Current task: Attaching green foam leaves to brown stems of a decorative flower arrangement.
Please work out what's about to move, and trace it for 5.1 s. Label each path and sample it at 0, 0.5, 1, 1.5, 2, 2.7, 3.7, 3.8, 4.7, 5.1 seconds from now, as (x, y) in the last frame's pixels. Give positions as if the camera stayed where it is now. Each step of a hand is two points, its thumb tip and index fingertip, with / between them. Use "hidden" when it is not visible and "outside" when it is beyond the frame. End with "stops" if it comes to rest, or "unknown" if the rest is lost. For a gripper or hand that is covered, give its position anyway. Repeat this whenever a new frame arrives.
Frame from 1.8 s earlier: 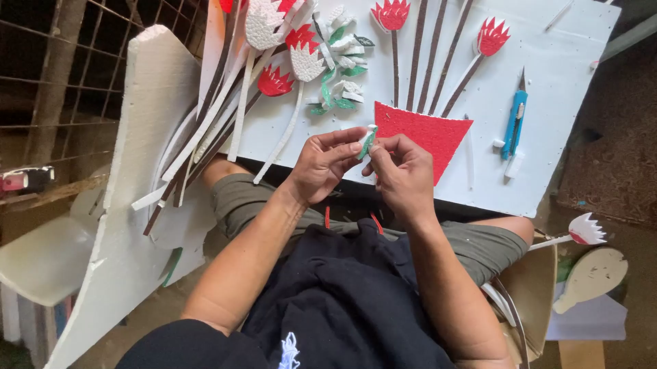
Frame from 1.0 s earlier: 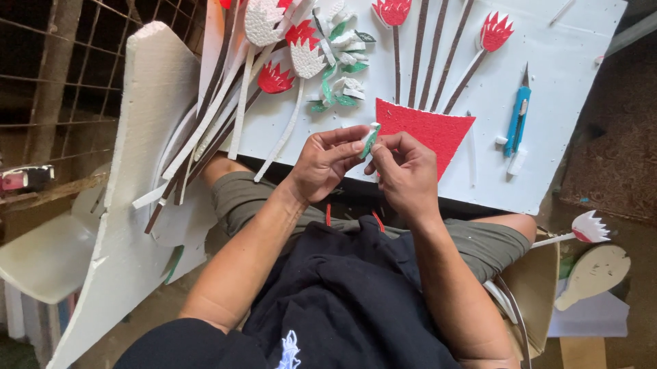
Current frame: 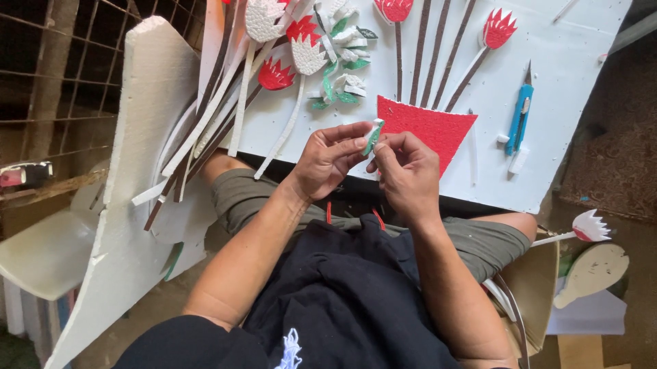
green and white foam leaf: (373, 137) (374, 135) (374, 134) (374, 135) (374, 136) (372, 142) (369, 137) (369, 135) (359, 140) (361, 142)
left hand: (366, 141)/(369, 121) (367, 139)/(370, 119) (365, 138)/(368, 119) (365, 138)/(368, 119) (366, 139)/(370, 121) (362, 143)/(368, 127) (371, 144)/(371, 121) (356, 127)/(371, 118) (352, 131)/(360, 119) (351, 134)/(360, 124)
right hand: (380, 147)/(375, 152) (378, 147)/(373, 152) (374, 151)/(371, 158) (375, 147)/(372, 154) (380, 146)/(375, 151) (382, 153)/(378, 155) (403, 148)/(402, 155) (403, 147)/(401, 154) (369, 139)/(370, 144) (370, 143)/(368, 145)

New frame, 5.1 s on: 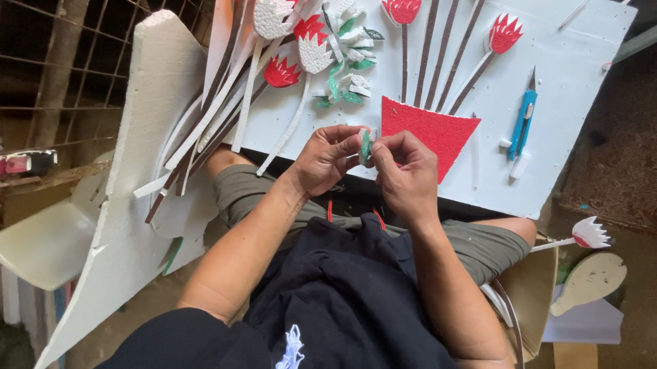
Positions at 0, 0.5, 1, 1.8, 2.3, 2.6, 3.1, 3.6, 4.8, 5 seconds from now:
left hand: (356, 138)/(365, 128) (358, 140)/(365, 130) (359, 141)/(366, 131) (361, 130)/(376, 133) (367, 134)/(377, 139) (369, 134)/(376, 138) (374, 133)/(382, 138) (373, 134)/(380, 137) (368, 136)/(376, 119) (367, 139)/(374, 121)
right hand: (375, 147)/(373, 150) (375, 149)/(371, 152) (376, 150)/(372, 153) (384, 150)/(379, 153) (379, 148)/(376, 152) (379, 148)/(375, 153) (386, 148)/(382, 153) stops

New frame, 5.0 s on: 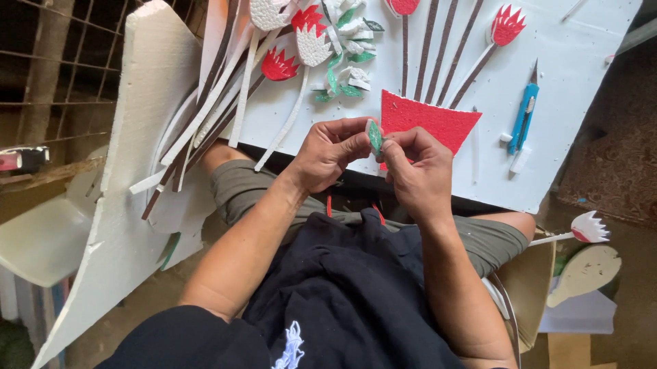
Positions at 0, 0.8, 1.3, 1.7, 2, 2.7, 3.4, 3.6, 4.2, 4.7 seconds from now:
right hand: (387, 145)/(384, 149) (387, 146)/(384, 149) (386, 148)/(381, 152) (383, 146)/(381, 152) (382, 150)/(379, 158) (383, 151)/(379, 154) (384, 150)/(381, 152) (382, 151)/(379, 153) (377, 154)/(375, 159) (382, 153)/(379, 158)

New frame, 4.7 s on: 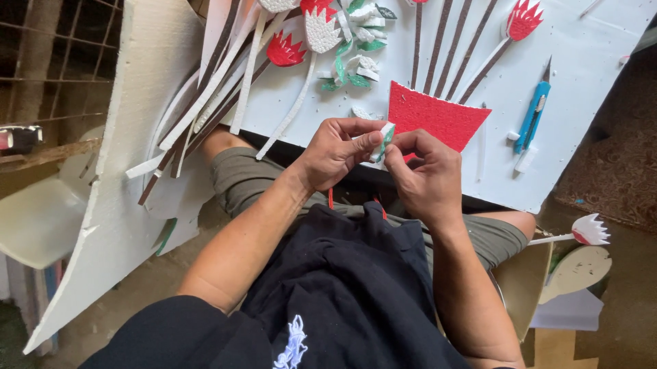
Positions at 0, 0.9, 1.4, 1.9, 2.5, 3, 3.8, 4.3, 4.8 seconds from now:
green and white foam leaf: (383, 142) (374, 133) (346, 112) (330, 108) (333, 112) (315, 107) hidden hidden hidden
green and white foam leaf: (360, 112) (360, 112) (360, 112) (360, 112) (360, 112) (354, 107) (451, 71) outside outside
brown-handled pointed craft tool: hidden (438, 136) (478, 134) (507, 133) (498, 130) (505, 140) stops
left hand: (380, 134)/(387, 123) (367, 126)/(380, 114) (340, 109)/(347, 86) (325, 108)/(332, 90) (340, 118)/(335, 109) (315, 103)/(318, 98) (366, 105)/(366, 96) (368, 96)/(366, 86) (364, 93)/(369, 75)
right hand: (392, 149)/(389, 154) (444, 132)/(437, 135) (510, 148)/(508, 149) (503, 120)/(505, 121) (510, 123)/(515, 118) (355, 114)/(352, 98) (457, 77)/(459, 53) outside outside

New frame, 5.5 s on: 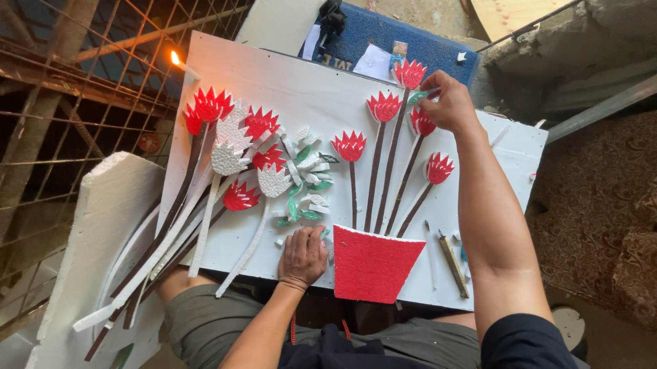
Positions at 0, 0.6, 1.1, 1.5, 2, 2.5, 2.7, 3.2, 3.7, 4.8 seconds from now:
green and white foam leaf: hidden hidden hidden (316, 243) (336, 195) (402, 93) (405, 88) (376, 150) (305, 248) (302, 246)
blue utility knife: (463, 253) (463, 253) (463, 253) (463, 253) (463, 253) (463, 253) (463, 253) (463, 253) (489, 224) (320, 292)
left hand: (322, 241)/(325, 224) (322, 243)/(324, 224) (323, 241)/(325, 226) (321, 248)/(320, 236) (341, 203)/(342, 189) (393, 100)/(406, 92) (395, 93)/(409, 86) (382, 156)/(383, 147) (300, 255)/(309, 246) (303, 255)/(303, 258)
right hand: (423, 106)/(422, 90) (461, 122)/(463, 107) (454, 269)/(456, 263) (450, 266)/(460, 259) (452, 267)/(462, 260) (442, 271)/(447, 265) (442, 271)/(447, 265) (447, 267)/(459, 266) (479, 235)/(494, 234) (324, 311)/(324, 280)

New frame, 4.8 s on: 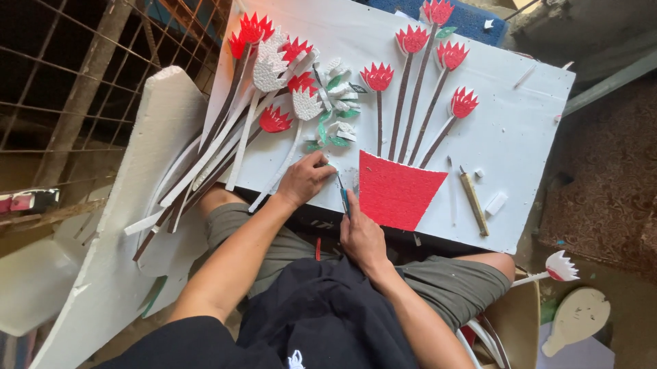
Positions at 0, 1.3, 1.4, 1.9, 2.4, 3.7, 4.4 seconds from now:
green and white foam leaf: (328, 164) (330, 163) (331, 161) (331, 166) (328, 154) (336, 155) (328, 151)
blue utility knife: (345, 199) (341, 191) (343, 193) (484, 183) (498, 152) stops
thin glue stick with dark tip: (453, 194) (453, 194) (453, 194) (453, 194) (453, 194) (271, 3) outside
left hand: (329, 173)/(329, 175) (331, 170)/(332, 171) (331, 169)/(331, 171) (331, 172)/(336, 161) (332, 159)/(332, 147) (339, 157)/(339, 146) (336, 153)/(336, 146)
right hand: (347, 220)/(349, 191) (345, 215)/(346, 190) (348, 221)/(348, 196) (474, 195)/(485, 180) (460, 181)/(462, 184) (279, 5)/(281, 3) outside

